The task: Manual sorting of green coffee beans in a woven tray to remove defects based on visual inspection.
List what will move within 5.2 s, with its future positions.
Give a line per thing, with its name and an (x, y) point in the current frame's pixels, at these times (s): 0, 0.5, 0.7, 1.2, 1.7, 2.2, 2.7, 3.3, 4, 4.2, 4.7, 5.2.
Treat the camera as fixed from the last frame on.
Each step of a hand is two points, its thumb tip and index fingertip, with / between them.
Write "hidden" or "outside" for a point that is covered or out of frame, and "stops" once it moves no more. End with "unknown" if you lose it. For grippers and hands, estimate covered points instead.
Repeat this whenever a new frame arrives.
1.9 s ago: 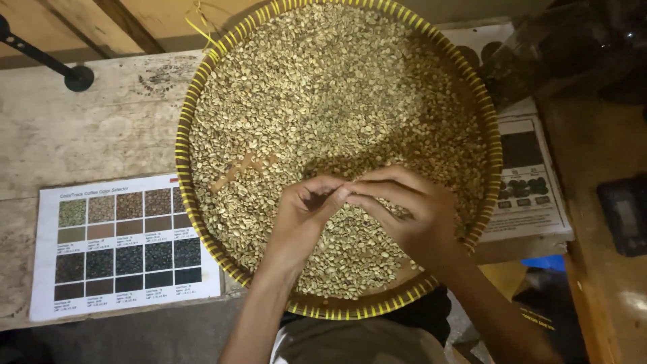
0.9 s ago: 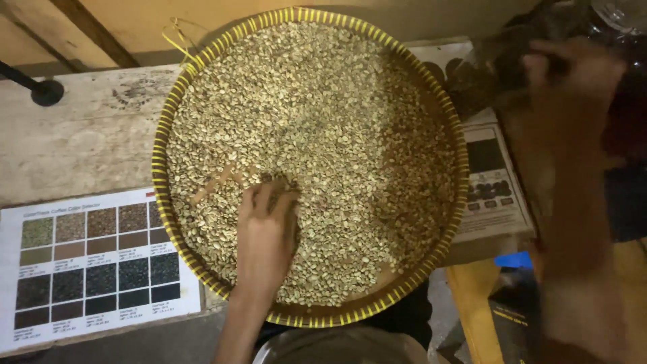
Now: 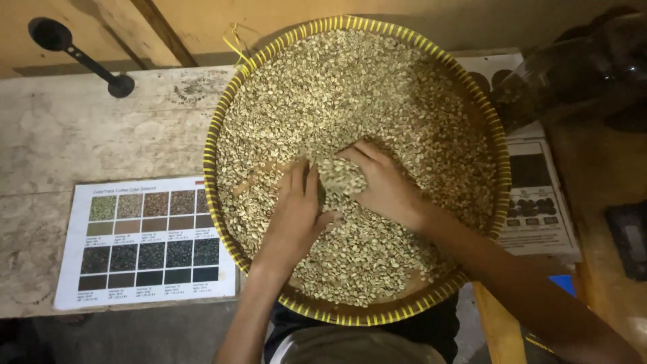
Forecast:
handful of green coffee beans: (341, 176) (388, 142) (395, 139) (391, 146) (391, 152) (391, 154) hidden hidden hidden hidden hidden hidden
left hand: (343, 219)/(317, 168) (328, 202)/(350, 178) (354, 202)/(363, 178) (377, 144)/(377, 142) (376, 148)/(381, 144) (365, 153)/(376, 145) (360, 148)/(349, 140) (356, 167)/(356, 138) (313, 194)/(328, 163) (290, 184)/(303, 156) (298, 225)/(347, 196) (312, 235)/(323, 209)
right hand: (352, 195)/(337, 158) (398, 111)/(369, 111) (419, 99)/(378, 102) (417, 111)/(407, 114) (409, 118)/(401, 117) (407, 118)/(401, 112) (368, 138)/(359, 139) (368, 160)/(361, 154) (423, 149)/(419, 141) (371, 192)/(362, 174) (364, 210)/(349, 196) (364, 203)/(357, 195)

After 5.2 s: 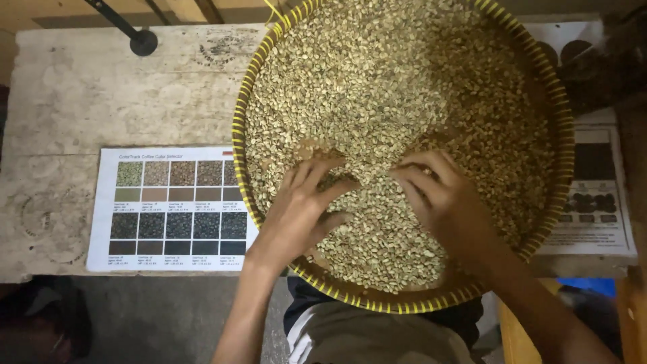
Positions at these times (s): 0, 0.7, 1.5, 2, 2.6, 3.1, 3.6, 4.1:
left hand: (344, 218)/(358, 192) (323, 199)/(345, 182) (339, 236)/(344, 218) (344, 234)/(347, 230) (339, 249)/(343, 241) (371, 247)/(367, 244) (348, 221)/(377, 210) (380, 222)/(380, 217)
right hand: (403, 188)/(396, 178) (381, 235)/(376, 223) (360, 237)/(352, 229) (399, 214)/(393, 208) (401, 205)/(390, 211) (395, 222)/(374, 231) (507, 238)/(529, 229) (499, 182)/(505, 168)

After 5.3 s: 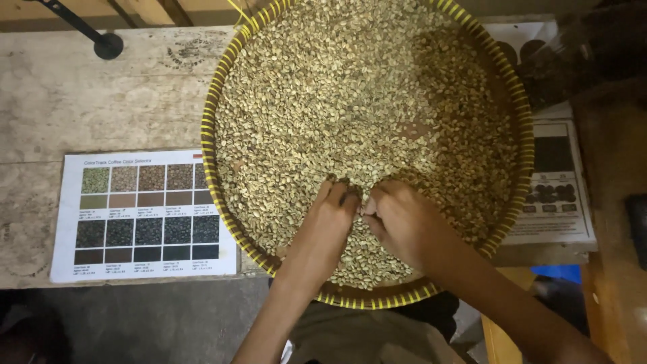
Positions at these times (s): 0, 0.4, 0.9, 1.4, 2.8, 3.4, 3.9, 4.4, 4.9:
handful of green coffee beans: hidden hidden hidden hidden hidden hidden (383, 156) (369, 138) (362, 142)
left hand: (343, 224)/(355, 209) (322, 225)/(340, 202) (351, 217)/(361, 210) (401, 240)/(420, 208) (268, 180)/(289, 152) (296, 196)/(274, 152) (377, 220)/(348, 140) (345, 162)/(335, 126) (302, 131)/(333, 116)
right hand: (371, 224)/(374, 215) (368, 221)/(371, 215) (374, 220)/(366, 205) (531, 130)/(522, 119) (295, 243)/(280, 206) (413, 146)/(398, 128) (366, 182)/(381, 115) (374, 152)/(377, 111) (404, 104)/(389, 91)

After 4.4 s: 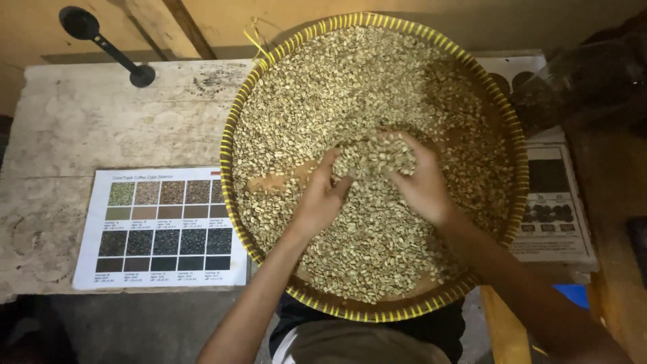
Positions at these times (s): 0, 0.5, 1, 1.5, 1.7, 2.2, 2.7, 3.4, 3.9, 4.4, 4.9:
left hand: (350, 182)/(341, 150) (311, 153)/(340, 141) (329, 152)/(357, 136) (359, 196)/(372, 159) (364, 197)/(373, 173) (344, 178)/(347, 164) (349, 189)/(373, 161) (358, 209)/(358, 170) (360, 212)/(365, 164) (340, 201)/(357, 169) (365, 208)/(368, 181)
right hand: (377, 174)/(379, 137) (402, 131)/(389, 119) (375, 172)/(362, 132) (383, 179)/(374, 148) (396, 164)/(383, 151) (376, 179)/(372, 145) (371, 157)/(372, 121) (382, 191)/(383, 153) (383, 177)/(371, 132) (396, 171)/(405, 141) (392, 166)/(384, 150)

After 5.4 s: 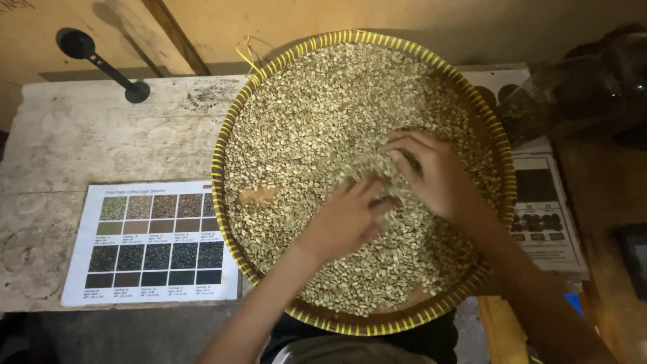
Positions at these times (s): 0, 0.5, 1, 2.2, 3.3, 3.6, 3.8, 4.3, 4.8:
left hand: (379, 229)/(395, 205) (294, 183)/(296, 172) (295, 182)/(298, 173) (393, 220)/(412, 201) (326, 178)/(344, 135) (328, 178)/(347, 142) (317, 175)/(317, 148) (347, 185)/(375, 155) (313, 172)/(314, 151)
right hand: (395, 153)/(385, 148) (390, 157)/(388, 152) (376, 150)/(369, 145) (573, 81)/(581, 68) (370, 168)/(357, 138) (373, 171)/(358, 136) (378, 170)/(371, 126) (365, 180)/(352, 156) (368, 181)/(364, 169)

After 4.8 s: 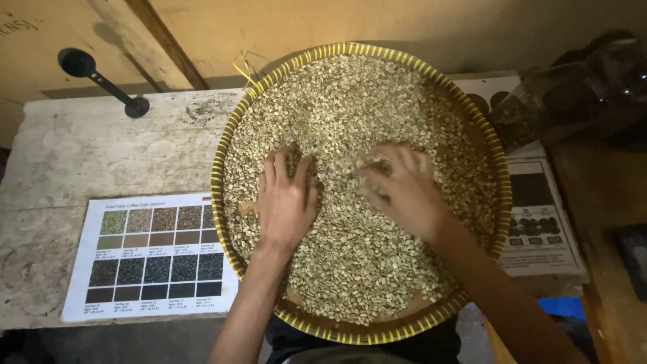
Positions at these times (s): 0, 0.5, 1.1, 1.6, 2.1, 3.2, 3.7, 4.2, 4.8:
left hand: (312, 184)/(311, 163) (342, 209)/(349, 180) (335, 200)/(339, 174) (323, 195)/(334, 177) (369, 228)/(367, 182) (342, 235)/(341, 188) (339, 218)/(356, 194) (355, 214)/(360, 204) (359, 216)/(363, 201)
right hand: (366, 192)/(361, 179) (361, 206)/(355, 179) (381, 175)/(380, 130) (348, 226)/(341, 208) (396, 158)/(402, 135) (371, 233)/(376, 177) (392, 154)/(367, 145) (421, 132)/(365, 138) (376, 180)/(352, 163)

